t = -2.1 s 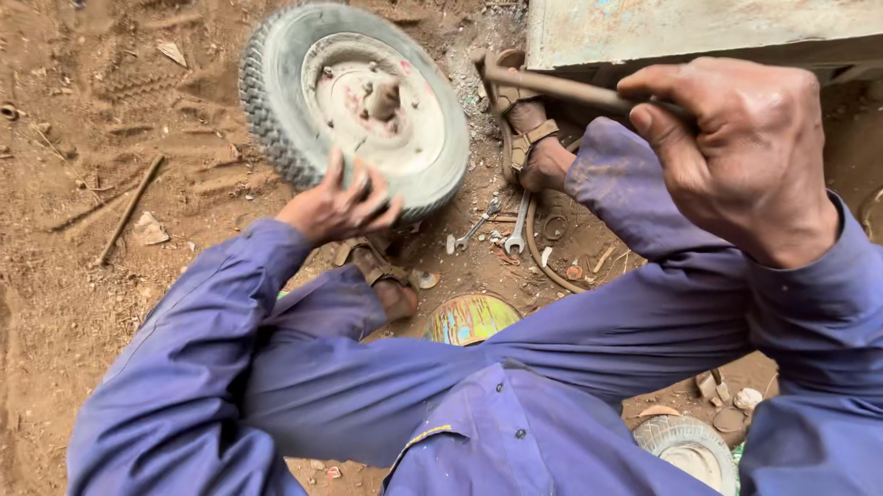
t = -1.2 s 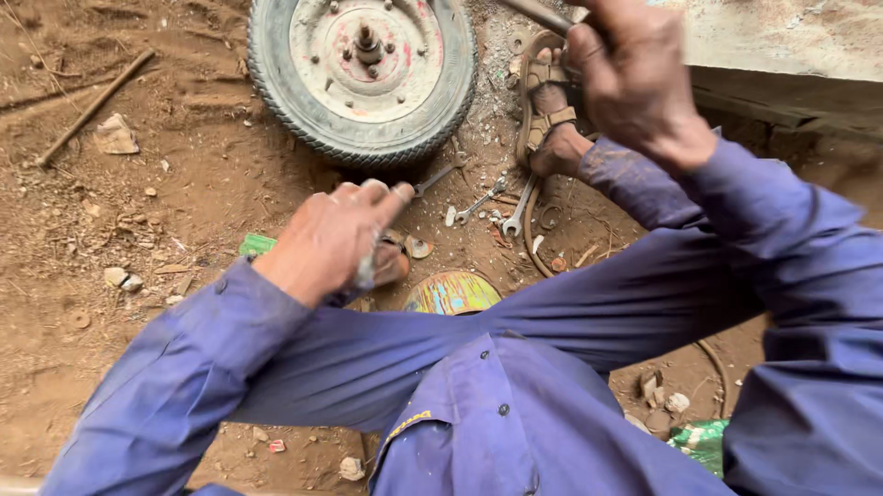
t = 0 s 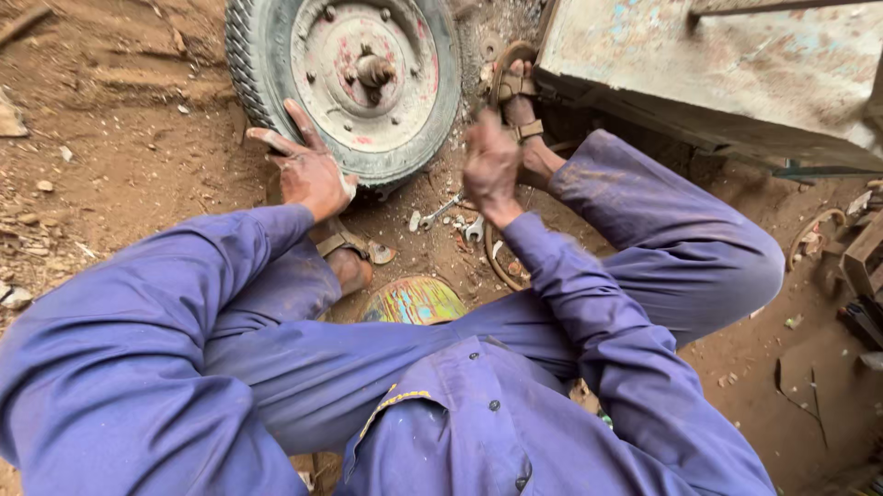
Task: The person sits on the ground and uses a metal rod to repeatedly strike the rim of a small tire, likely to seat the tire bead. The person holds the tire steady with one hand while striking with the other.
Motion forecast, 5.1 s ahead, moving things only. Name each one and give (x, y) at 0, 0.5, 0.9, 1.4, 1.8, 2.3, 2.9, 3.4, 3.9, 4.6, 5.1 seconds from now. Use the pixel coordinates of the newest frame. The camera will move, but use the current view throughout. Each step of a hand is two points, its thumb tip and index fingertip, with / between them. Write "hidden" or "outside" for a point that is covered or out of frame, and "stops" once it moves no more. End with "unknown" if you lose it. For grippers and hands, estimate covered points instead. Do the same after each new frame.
small wheel with grey tire: (348, 76) (353, 81) (355, 82) (358, 66) (350, 76) (357, 65) (354, 66) (343, 72) (360, 77) (364, 70) (364, 60)
metal rod with hammer head: (476, 116) (446, 125) (444, 123) (492, 69) (486, 75) (445, 147) (490, 82) (428, 155) (393, 133) (388, 133) (355, 82)
left hand: (355, 176)/(278, 104) (350, 173)/(277, 100) (348, 174)/(282, 107) (348, 173)/(282, 104) (351, 172)/(287, 124) (327, 163)/(277, 90) (319, 145)/(268, 85) (330, 157)/(257, 96) (316, 135)/(233, 70) (266, 108)/(221, 67) (266, 90)/(225, 75)
right hand: (471, 127)/(468, 141) (457, 144)/(462, 164) (462, 139)/(462, 154) (484, 123)/(474, 138) (479, 128)/(468, 148) (461, 167)/(457, 184) (488, 136)/(483, 145) (452, 168)/(449, 181) (432, 163)/(446, 174) (429, 163)/(433, 172) (401, 131)/(394, 141)

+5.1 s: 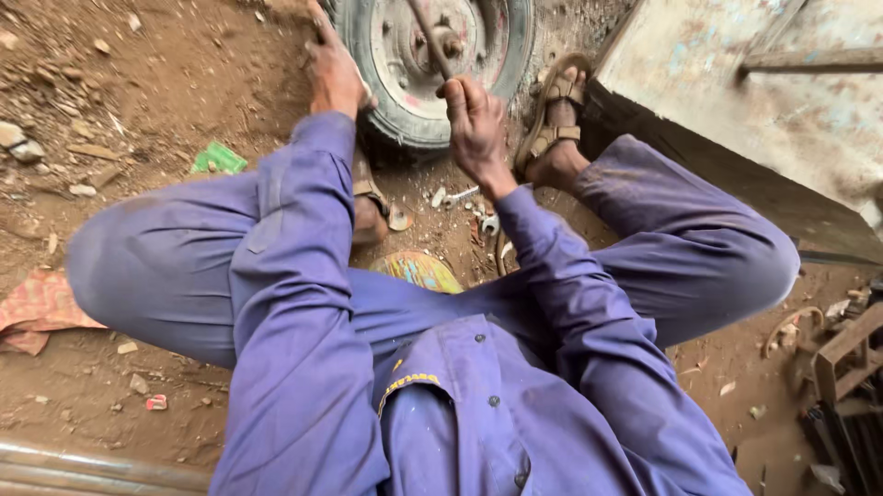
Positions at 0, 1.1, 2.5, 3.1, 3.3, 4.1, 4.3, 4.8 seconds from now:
metal rod with hammer head: (430, 41) (469, 10) (486, 37) (442, 66) (458, 60) (435, 93) (443, 102) (443, 94)
left hand: (336, 43)/(304, 18) (338, 58)/(311, 12) (341, 60)/(312, 14) (342, 63)/(300, 10) (338, 51)/(309, 12) (334, 3)/(332, 21) (339, 15)/outside (343, 18)/outside
right hand: (457, 98)/(446, 109) (478, 50)/(464, 72) (484, 51)/(467, 62) (460, 82)/(448, 110) (455, 74)/(446, 98) (458, 123)/(452, 147) (463, 125)/(454, 148) (469, 111)/(464, 131)

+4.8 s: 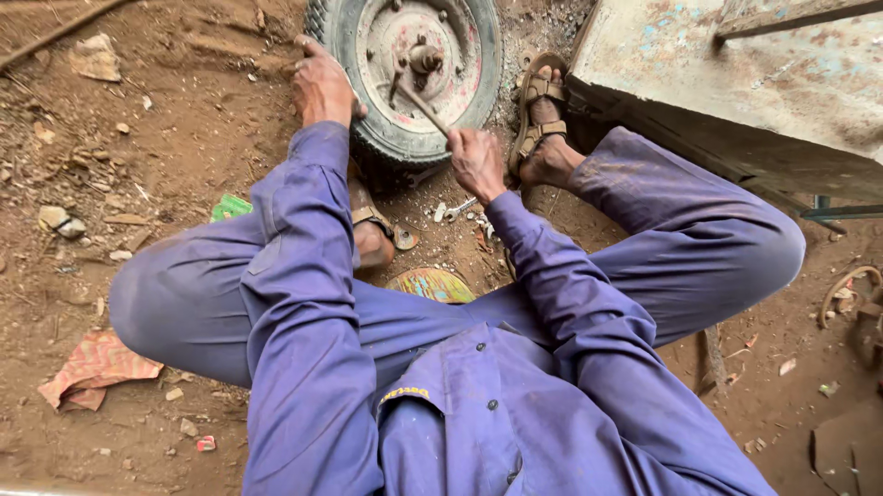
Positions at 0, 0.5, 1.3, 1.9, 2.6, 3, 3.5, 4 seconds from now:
metal rod with hammer head: (426, 112) (462, 119) (527, 66) (500, 61) (490, 45) (498, 42) (494, 48) (504, 21)
right hand: (454, 124)/(453, 144) (488, 139)/(493, 158) (522, 101)/(527, 87) (523, 77)/(518, 95) (507, 72)/(510, 99) (519, 57)/(522, 78) (519, 70)/(522, 97) (518, 68)/(521, 70)

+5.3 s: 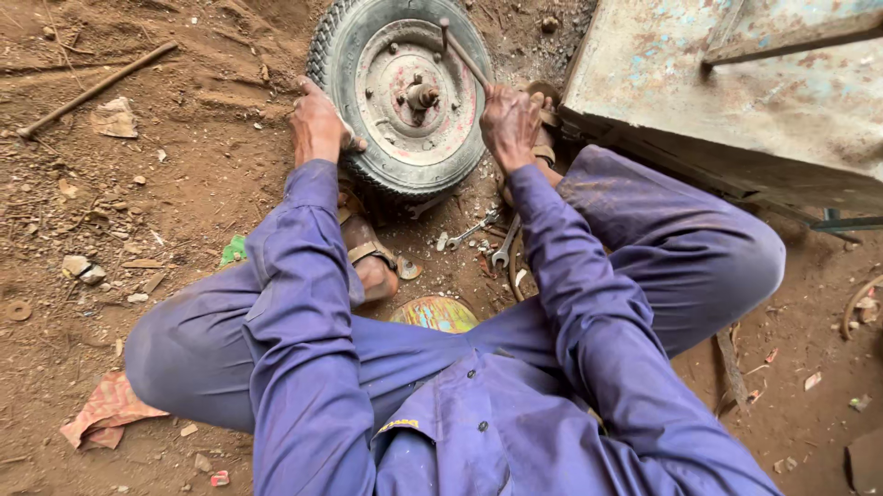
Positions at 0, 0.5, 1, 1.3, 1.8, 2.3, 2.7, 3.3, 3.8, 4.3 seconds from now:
metal rod with hammer head: (469, 63) (481, 46) (481, 53) (473, 117) (478, 113) (469, 117) (466, 100) (442, 127) (432, 126) (440, 106)
left hand: (308, 89)/(323, 115) (313, 81)/(318, 103) (318, 83)/(316, 95) (322, 90)/(307, 85) (315, 84)/(300, 82) (311, 81)/(311, 93) (319, 89)/(311, 90) (299, 74)/(331, 103) (318, 84)/(306, 79) (317, 81)/(311, 86)
right hand: (487, 82)/(494, 106) (507, 81)/(512, 70) (503, 94)/(499, 107) (493, 132)/(491, 146) (497, 132)/(489, 155) (489, 136)/(482, 155) (470, 129)/(467, 151) (443, 151)/(454, 178) (441, 154)/(449, 172) (450, 139)/(455, 161)

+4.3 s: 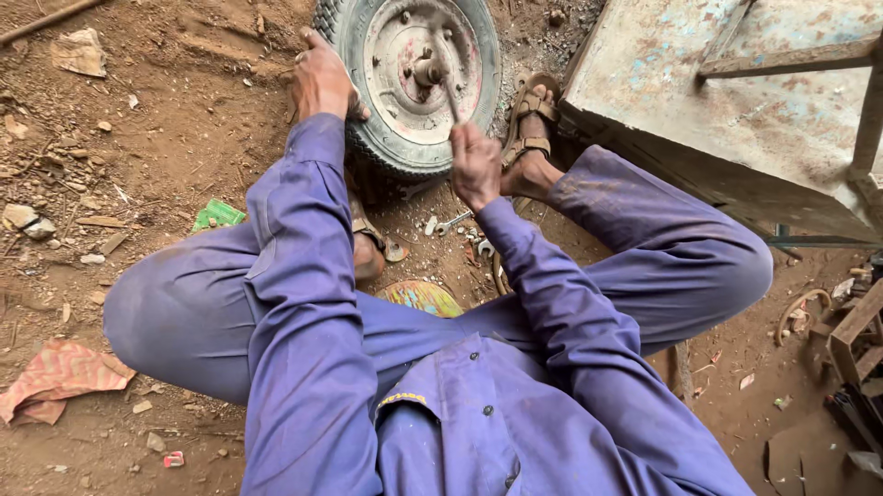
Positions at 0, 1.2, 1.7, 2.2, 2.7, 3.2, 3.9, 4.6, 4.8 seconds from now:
small wheel with grey tire: (408, 73) (406, 74) (408, 69) (404, 76) (402, 64) (402, 75) (409, 62) (507, 89) (507, 89)
metal rod with hammer head: (451, 94) (436, 108) (407, 68) (418, 94) (438, 41) (454, 32) (397, 115) (346, 107) (356, 110)
left hand: (324, 47)/(315, 51) (322, 53)/(303, 39) (318, 61)/(293, 34) (316, 64)/(295, 42) (307, 58)/(293, 58) (304, 67)/(293, 61) (321, 89)/(305, 67) (404, 207)/(419, 114) (417, 145)/(445, 76)
right hand: (457, 129)/(458, 151) (449, 141)/(449, 161) (421, 96)/(413, 117) (427, 99)/(417, 116) (447, 82)/(432, 101) (454, 79)/(436, 95) (394, 144)/(388, 138) (359, 142)/(361, 149) (375, 143)/(372, 152)

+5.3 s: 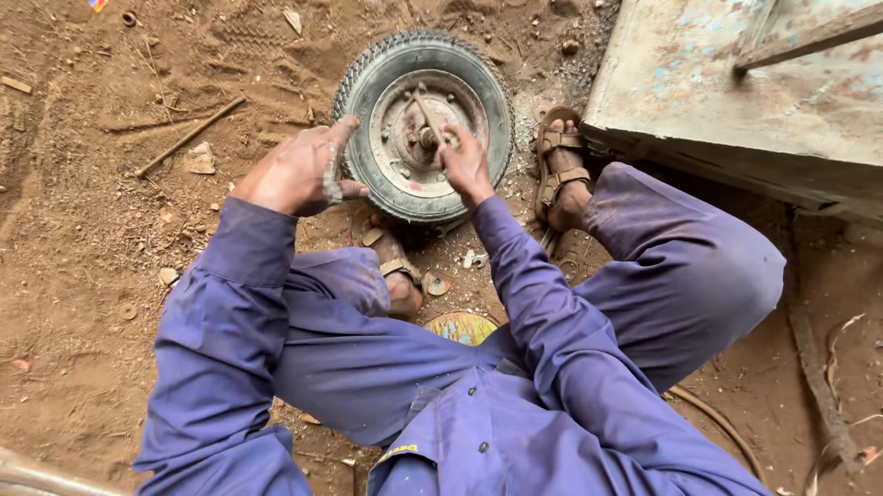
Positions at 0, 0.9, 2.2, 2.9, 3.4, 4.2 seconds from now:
metal rod with hammer head: (430, 123) (427, 130) (421, 105) (489, 79) (486, 83) (469, 75)
right hand: (443, 144)/(442, 127) (445, 127)/(438, 118) (429, 130)/(427, 119) (480, 109)/(487, 96) (481, 107)/(486, 94) (476, 110)/(474, 99)

